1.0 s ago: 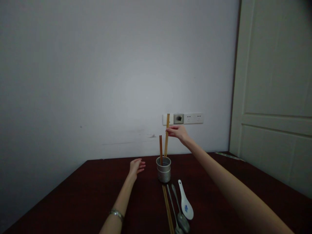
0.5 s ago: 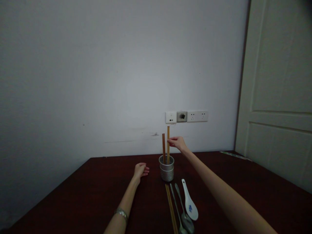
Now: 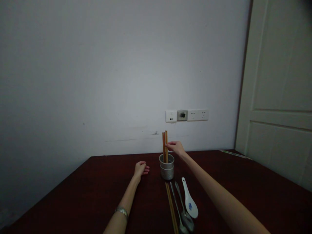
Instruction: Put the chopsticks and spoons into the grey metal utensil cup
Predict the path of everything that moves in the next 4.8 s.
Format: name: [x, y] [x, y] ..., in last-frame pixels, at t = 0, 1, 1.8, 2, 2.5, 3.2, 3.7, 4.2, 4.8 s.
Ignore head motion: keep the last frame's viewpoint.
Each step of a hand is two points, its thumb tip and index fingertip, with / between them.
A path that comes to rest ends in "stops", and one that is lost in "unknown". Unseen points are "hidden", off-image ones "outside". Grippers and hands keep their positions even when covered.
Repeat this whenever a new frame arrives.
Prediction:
pair of light wooden chopsticks: [172, 208] [172, 208] [172, 208] [172, 208] [172, 208] [172, 208] [172, 208] [174, 225] [170, 220]
left hand: [145, 165]/[146, 163] [146, 165]/[147, 163] [147, 164]/[148, 164] [147, 165]/[148, 165] [147, 165]/[149, 166] [153, 172]/[154, 173] [169, 191]/[166, 199] [173, 192]/[168, 190] [169, 184]/[166, 184]
right hand: [166, 145]/[166, 145] [165, 148]/[166, 148] [180, 156]/[179, 154] [197, 174]/[193, 169] [201, 184]/[197, 178] stops

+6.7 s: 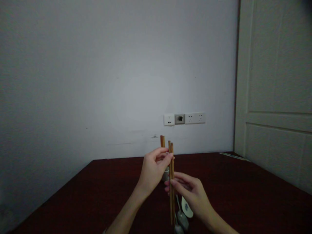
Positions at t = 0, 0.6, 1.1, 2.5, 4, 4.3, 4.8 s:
pair of light wooden chopsticks: [172, 183] [172, 184] [172, 185] [172, 185] [168, 157] [170, 142] [169, 149]
left hand: [172, 154]/[171, 152] [172, 154]/[171, 153] [174, 156]/[172, 155] [173, 156]/[171, 155] [153, 145]/[153, 146] [148, 158]/[148, 160] [143, 165]/[144, 167]
right hand: [172, 182]/[166, 177] [172, 182]/[166, 177] [173, 182]/[166, 175] [173, 182]/[166, 176] [168, 150]/[166, 151] [169, 134]/[169, 135] [168, 141]/[168, 142]

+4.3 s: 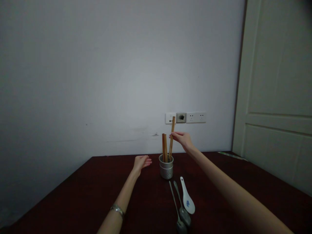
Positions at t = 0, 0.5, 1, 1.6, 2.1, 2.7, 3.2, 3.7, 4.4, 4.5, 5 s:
pair of light wooden chopsticks: [172, 140] [170, 147] [169, 152] [168, 152] [168, 152] [168, 152] [168, 152] [171, 151] stops
left hand: [149, 156]/[149, 158] [143, 163]/[145, 165] [144, 163]/[145, 165] [145, 164]/[146, 165] [145, 165]/[146, 165] [146, 164]/[146, 165] [146, 165]/[147, 166] [146, 166]/[147, 166] [147, 165]/[148, 166] [148, 166]/[149, 167] [149, 177]/[149, 175]
right hand: [171, 133]/[171, 134] [170, 140]/[169, 140] [168, 147]/[168, 147] [168, 150]/[167, 150] [168, 151]/[168, 151] [168, 152]/[168, 152] [167, 153]/[168, 152] [187, 168]/[186, 164] [191, 175]/[188, 170] stops

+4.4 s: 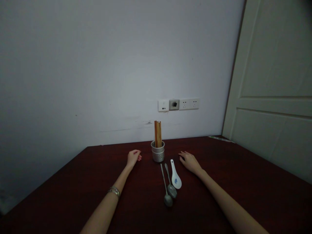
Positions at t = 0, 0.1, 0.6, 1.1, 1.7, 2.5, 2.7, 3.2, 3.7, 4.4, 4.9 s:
round metal spoon with thin handle: [165, 187] [165, 187] [165, 187] [165, 187] [166, 185] [163, 178] [166, 172] [161, 140] [161, 139] [162, 144] [165, 145]
left hand: [140, 152]/[141, 152] [141, 152]/[142, 153] [142, 162]/[142, 160] [160, 176]/[164, 174] [162, 180]/[164, 179] [158, 172]/[163, 171] [158, 164]/[163, 162] [162, 143]/[163, 143] [162, 142]/[162, 142] [164, 147]/[164, 147] [167, 149]/[166, 148]
right hand: [180, 157]/[179, 154] [180, 157]/[178, 154] [180, 157]/[179, 154] [181, 157]/[179, 154] [181, 157]/[179, 154] [181, 157]/[179, 154] [181, 157]/[179, 155] [181, 157]/[179, 154] [181, 157]/[179, 154] [175, 144]/[173, 143] [167, 139]/[166, 139]

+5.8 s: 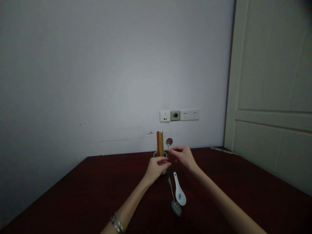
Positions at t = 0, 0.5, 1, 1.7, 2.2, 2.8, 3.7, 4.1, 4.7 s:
round metal spoon with thin handle: [169, 157] [160, 135] [155, 150] [156, 153] [157, 153] [157, 151] stops
left hand: [170, 164]/[169, 160] [140, 154]/[141, 156] [137, 160]/[138, 163] [138, 161]/[139, 164] [138, 161]/[140, 165] [139, 162]/[140, 165] [140, 162]/[141, 166] [141, 163]/[141, 167] [137, 161]/[138, 164]
right hand: [169, 150]/[169, 151] [160, 131]/[161, 133] [155, 144]/[155, 145] [156, 151]/[157, 151] [157, 150]/[157, 150] [156, 151]/[157, 150] [175, 150]/[176, 155] [187, 164]/[186, 169] [187, 166]/[186, 170]

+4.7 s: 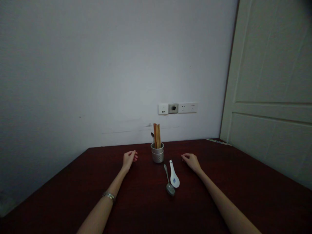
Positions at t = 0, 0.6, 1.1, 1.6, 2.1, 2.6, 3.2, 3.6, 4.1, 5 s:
oval metal spoon: [168, 181] [168, 181] [168, 180] [168, 180] [167, 179] [161, 167] [163, 164] [166, 146] [159, 140] [157, 144]
left hand: [136, 151]/[137, 154] [164, 164]/[164, 169] [169, 173]/[165, 176] [169, 175]/[166, 179] [166, 175]/[165, 178] [164, 163]/[161, 168] [167, 160]/[164, 164] [158, 149]/[159, 156] [163, 145]/[164, 145] [159, 140]/[160, 142]
right hand: [182, 155]/[182, 159] [183, 156]/[182, 160] [183, 156]/[181, 159] [183, 156]/[181, 158] [183, 156]/[181, 158] [182, 153]/[181, 157] [166, 150]/[164, 146] [175, 139]/[176, 137] [172, 141]/[174, 141] [157, 157]/[159, 157]

